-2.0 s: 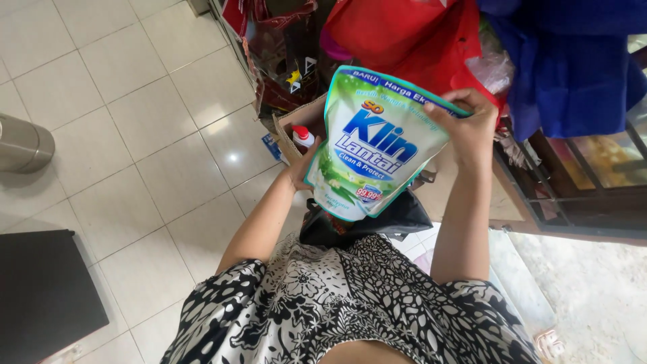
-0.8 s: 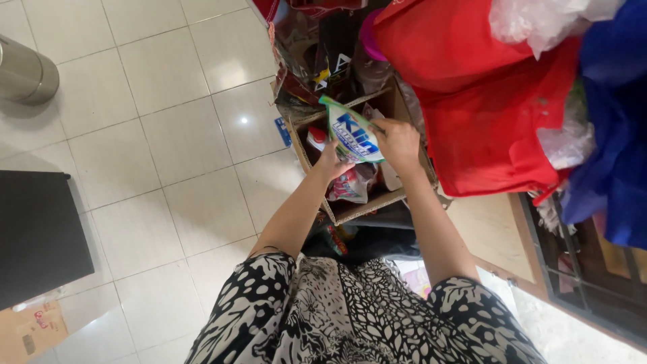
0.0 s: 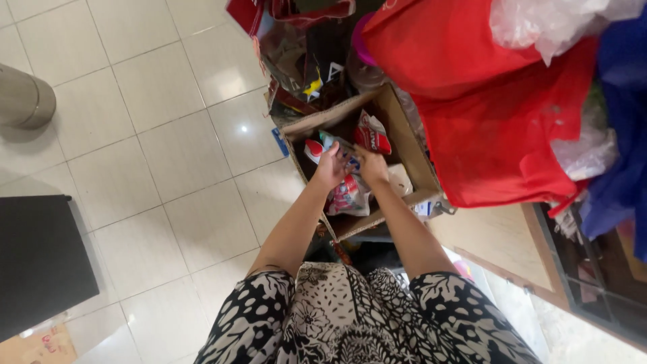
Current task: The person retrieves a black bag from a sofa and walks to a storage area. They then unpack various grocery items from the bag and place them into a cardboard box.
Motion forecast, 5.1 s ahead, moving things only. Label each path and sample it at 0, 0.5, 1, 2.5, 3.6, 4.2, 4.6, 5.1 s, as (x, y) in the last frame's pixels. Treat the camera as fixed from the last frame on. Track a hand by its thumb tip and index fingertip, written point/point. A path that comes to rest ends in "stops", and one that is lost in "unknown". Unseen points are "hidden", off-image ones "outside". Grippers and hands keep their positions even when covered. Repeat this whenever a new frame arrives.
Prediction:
white and green So Klin floor cleaner pouch: (342, 151) (323, 138) stops
red and mint Kodomo wipes pack: hidden hidden hidden (328, 214) (367, 156) (334, 116) (332, 110) (374, 114)
black shopping bag: (364, 250) (390, 233) (382, 232) (365, 223) (357, 228) stops
red and white Nuvo soap pouch: (372, 133) (372, 133) (372, 133) (372, 133) hidden hidden hidden (345, 118)
left hand: (336, 141)/(344, 139) (350, 234)/(350, 241) (346, 222)/(352, 204) (305, 212)/(311, 196) (323, 177)/(326, 189) (304, 98)/(304, 91) (332, 85)/(322, 66) (338, 117)/(338, 100)
right hand: (361, 159)/(354, 151) (416, 198)/(415, 200) (350, 226)/(350, 221) (323, 212)/(344, 213) (392, 162)/(383, 161) (351, 159)/(361, 141) (342, 135)/(360, 55) (375, 133)/(392, 111)

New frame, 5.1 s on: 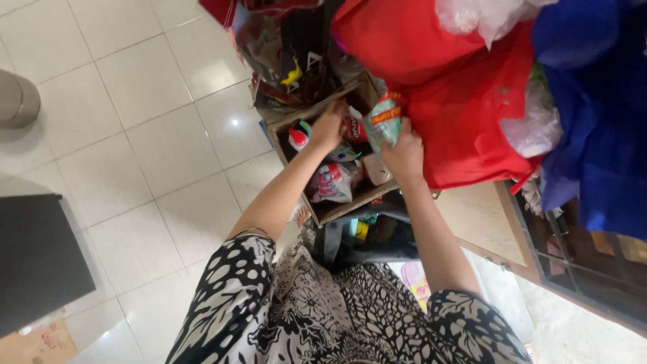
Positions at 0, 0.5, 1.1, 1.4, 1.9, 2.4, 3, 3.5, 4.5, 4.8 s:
red and mint Kodomo wipes pack: (384, 121) (384, 114) (367, 119) (367, 129) (356, 121) stops
teal wipes pack: (352, 227) (352, 227) (352, 227) (352, 227) (352, 227) (365, 230) (382, 233) (372, 143) (372, 126) (368, 126)
black shopping bag: (369, 236) (369, 236) (369, 236) (369, 236) (369, 236) (373, 251) stops
red and white Nuvo soap pouch: (353, 125) (359, 135) (357, 136) (358, 135) (334, 125) (334, 125) (334, 125) (334, 125) (361, 153) (359, 147)
left hand: (343, 123)/(343, 104) (350, 131)/(355, 129) (347, 135)/(355, 134) (343, 143)/(357, 120) (366, 259)/(365, 254) (342, 206)/(334, 198) (373, 235)/(366, 195) (355, 149)/(351, 129) (350, 147)/(351, 135) (350, 138)/(352, 134)
right hand: (385, 141)/(403, 117) (386, 145)/(398, 123) (372, 132)/(374, 130) (372, 136)/(377, 130) (395, 195)/(382, 202) (341, 240)/(335, 228) (383, 229)/(395, 216) (391, 149)/(421, 103) (380, 140)/(386, 124) (378, 138)/(377, 125)

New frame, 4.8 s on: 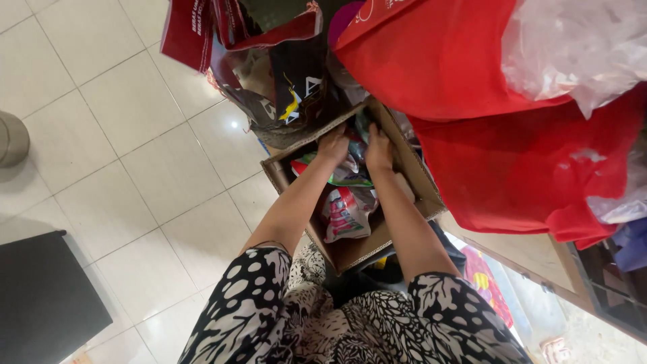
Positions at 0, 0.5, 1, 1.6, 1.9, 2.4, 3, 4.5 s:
yellow Ekonomi dish soap pouch: (379, 263) (379, 263) (379, 263) (374, 248) (372, 241) (407, 261) outside (336, 193)
red and white Nuvo soap pouch: (353, 152) (314, 133) stops
left hand: (344, 138)/(346, 133) (359, 157)/(362, 140) (355, 212)/(352, 197) (346, 219)/(346, 196) (349, 220)/(338, 192) (346, 162)/(365, 130) (361, 134)/(380, 162) (334, 156)/(334, 150)
right hand: (374, 137)/(372, 124) (381, 150)/(380, 124) (373, 224)/(368, 221) (345, 228)/(348, 219) (388, 220)/(386, 210) (422, 207)/(417, 182) (417, 248)/(387, 181) (352, 159)/(354, 145)

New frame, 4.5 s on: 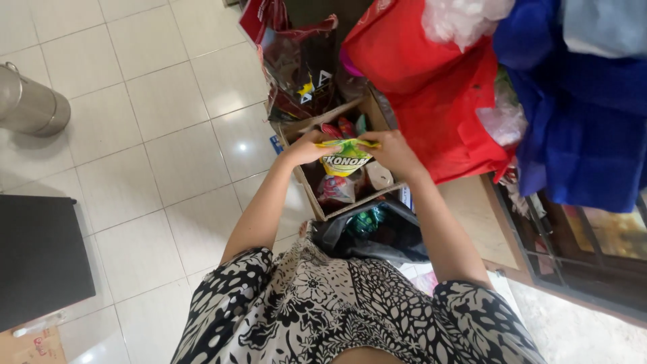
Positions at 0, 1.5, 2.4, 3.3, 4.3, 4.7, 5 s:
yellow Ekonomi dish soap pouch: (346, 159) (301, 160) (312, 137) stops
green Wipol pouch pack with red band: (365, 220) (365, 220) (365, 220) (361, 211) (402, 155) (376, 111) (378, 110)
black shopping bag: (370, 231) (370, 231) (363, 206) (377, 225) stops
left hand: (341, 150)/(341, 149) (324, 184)/(325, 182) (336, 232)/(339, 193) (358, 221)/(351, 194) (350, 107)/(367, 111) (326, 96)/(340, 87) (325, 100)/(343, 91)
right hand: (357, 146)/(359, 138) (334, 192)/(331, 183) (383, 211)/(390, 185) (364, 207)/(363, 205) (398, 195)/(385, 180) (418, 175)/(461, 120) (401, 137)/(398, 131)

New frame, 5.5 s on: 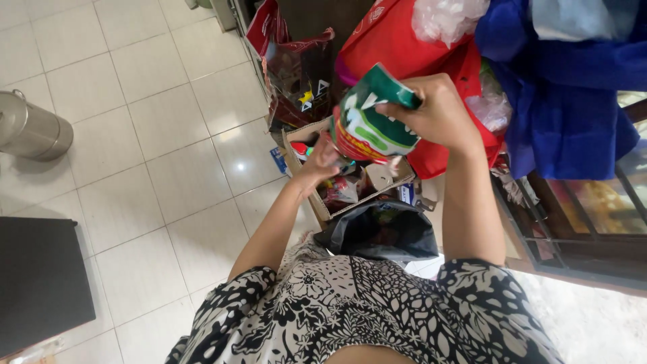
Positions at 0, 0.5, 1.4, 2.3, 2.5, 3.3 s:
green Wipol pouch pack with red band: (372, 119) (366, 107) (349, 119) (374, 123) (368, 116) (338, 154)
left hand: (332, 161)/(337, 133) (359, 125)/(360, 116) (326, 113)/(326, 100) (359, 121)/(353, 108) (345, 101)/(354, 99) (324, 142)/(338, 143)
right hand: (381, 105)/(385, 95) (394, 92)/(421, 51) (414, 128)/(424, 121) (407, 123)/(408, 108) (402, 131)/(405, 113) (358, 176)/(368, 167)

